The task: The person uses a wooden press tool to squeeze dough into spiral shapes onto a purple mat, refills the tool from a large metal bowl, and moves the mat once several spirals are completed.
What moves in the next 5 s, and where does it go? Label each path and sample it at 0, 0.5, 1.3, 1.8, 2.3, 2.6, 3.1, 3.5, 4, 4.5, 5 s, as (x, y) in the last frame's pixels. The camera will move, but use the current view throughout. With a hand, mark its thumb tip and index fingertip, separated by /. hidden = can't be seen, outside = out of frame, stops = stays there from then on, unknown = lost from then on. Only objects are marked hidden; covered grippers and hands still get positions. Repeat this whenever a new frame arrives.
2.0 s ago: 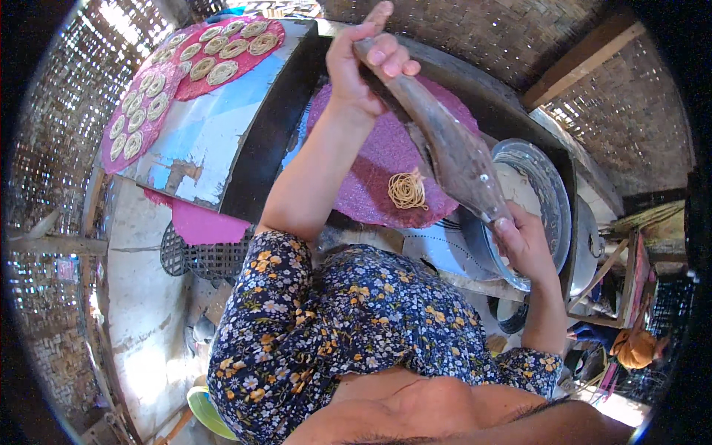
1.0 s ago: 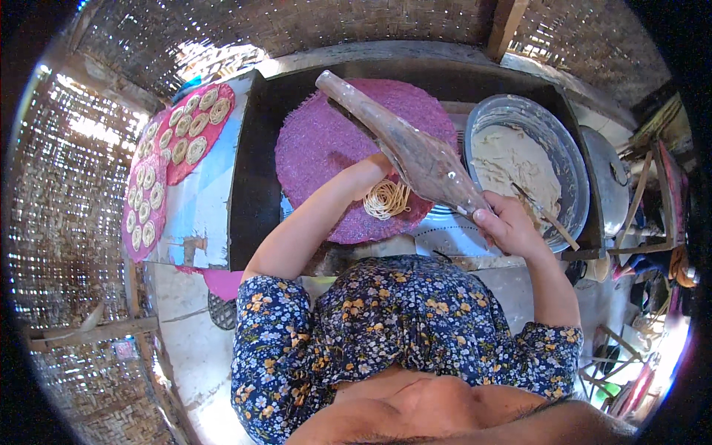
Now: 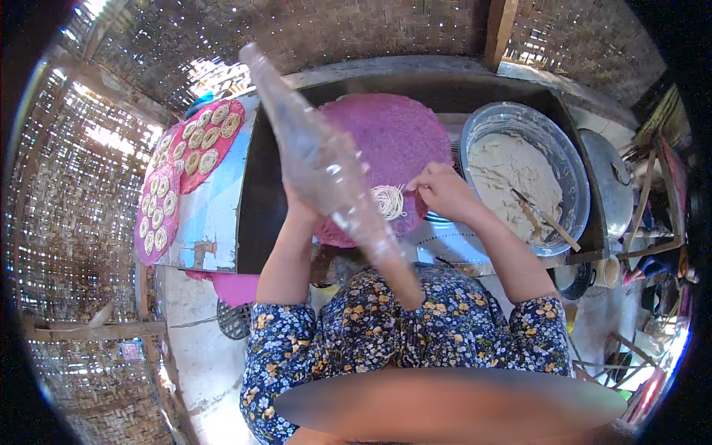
wooden press plunger with white piston: (328, 172) (256, 233) (563, 159) (564, 180) (435, 180) (416, 210) (418, 226) (412, 222) (420, 215) (417, 211) (472, 186)
wooden press handle with metal dough barrel: (320, 210) (285, 230) (479, 190) (440, 154) (325, 147) (309, 173) (313, 197) (315, 196) (334, 182) (359, 177) (486, 181)
wooden-handled dough knife: (545, 219) (545, 219) (545, 219) (545, 219) (544, 233) (587, 219) (544, 224) (535, 201) (528, 183) (526, 168) (570, 195)
left hand: (335, 160)/(334, 142) (253, 210)/(263, 193) (446, 183)/(449, 172) (469, 186)/(488, 145) (349, 150)/(351, 123) (335, 164)/(336, 143) (309, 190)/(312, 174) (314, 179)/(316, 164) (345, 149)/(349, 139) (370, 154)/(378, 149) (491, 184)/(493, 158)
right hand: (418, 188)/(412, 187) (413, 180)/(401, 178) (528, 173)/(535, 121) (614, 209)/(618, 199) (554, 244)/(554, 235) (591, 232)/(590, 231) (536, 231)/(537, 231) (525, 212)/(527, 213) (512, 191)/(516, 191) (529, 181)/(525, 184) (583, 205)/(573, 185)

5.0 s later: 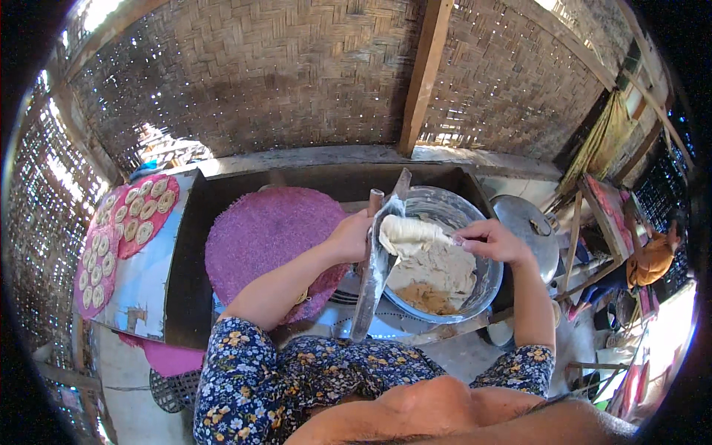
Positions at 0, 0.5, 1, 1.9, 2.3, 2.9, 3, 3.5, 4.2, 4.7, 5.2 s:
wooden press plunger with white piston: (370, 250) (359, 261) (358, 268) (349, 250) (354, 260) (349, 260) (354, 264) (354, 251) (361, 263) (350, 258) (339, 283)
wooden press handle with metal dough barrel: (382, 245) (378, 233) (384, 240) (364, 227) (372, 239) (369, 230) (374, 231) (371, 216) (359, 211) (325, 197) (262, 210)
wooden-handled dough knife: (447, 238) (443, 226) (439, 225) (438, 221) (439, 230) (438, 217) (438, 217) (404, 211) (407, 222) (428, 244) (434, 297)
left hand: (386, 246)/(387, 226) (375, 232)/(373, 218) (378, 241)/(374, 226) (367, 230)/(366, 213) (373, 240)/(371, 224) (367, 232)/(363, 214) (368, 235)/(366, 218) (362, 216)/(354, 204) (360, 221)/(355, 208) (346, 217)/(348, 196) (279, 246)/(294, 215)
right hand: (465, 244)/(455, 232) (435, 237)/(436, 234) (433, 237)/(438, 232) (460, 233)/(467, 221) (409, 243)/(411, 238) (438, 228)/(447, 221) (416, 233)/(424, 227) (426, 232)/(434, 226) (411, 245)/(417, 241) (432, 264)/(436, 260) (399, 268)/(325, 274)

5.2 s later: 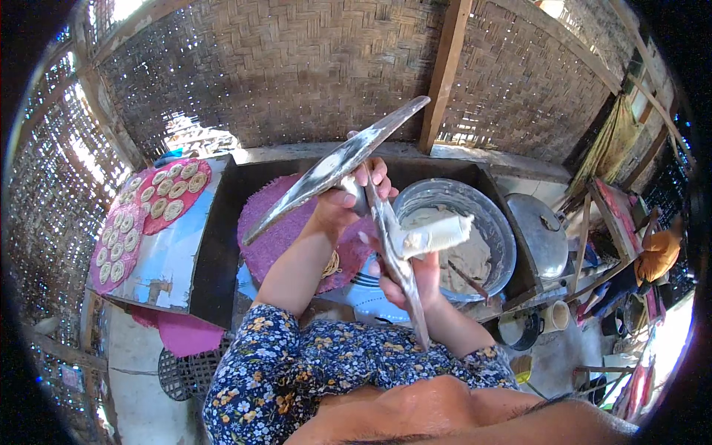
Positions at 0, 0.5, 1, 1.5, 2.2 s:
wooden press plunger with white piston: (397, 245) (391, 219) (316, 235) (325, 207) (298, 195)
wooden press handle with metal dough barrel: (334, 169) (311, 246) (309, 260) (285, 258) (284, 235)
left hand: (348, 203)/(363, 176) (326, 270)/(328, 225) (322, 284)/(315, 241) (191, 237)/(229, 151) (226, 181)/(226, 147)
right hand: (447, 237)/(380, 240) (381, 267)/(399, 180) (328, 298)/(316, 236) (371, 276)/(314, 268) (353, 237)/(340, 239)

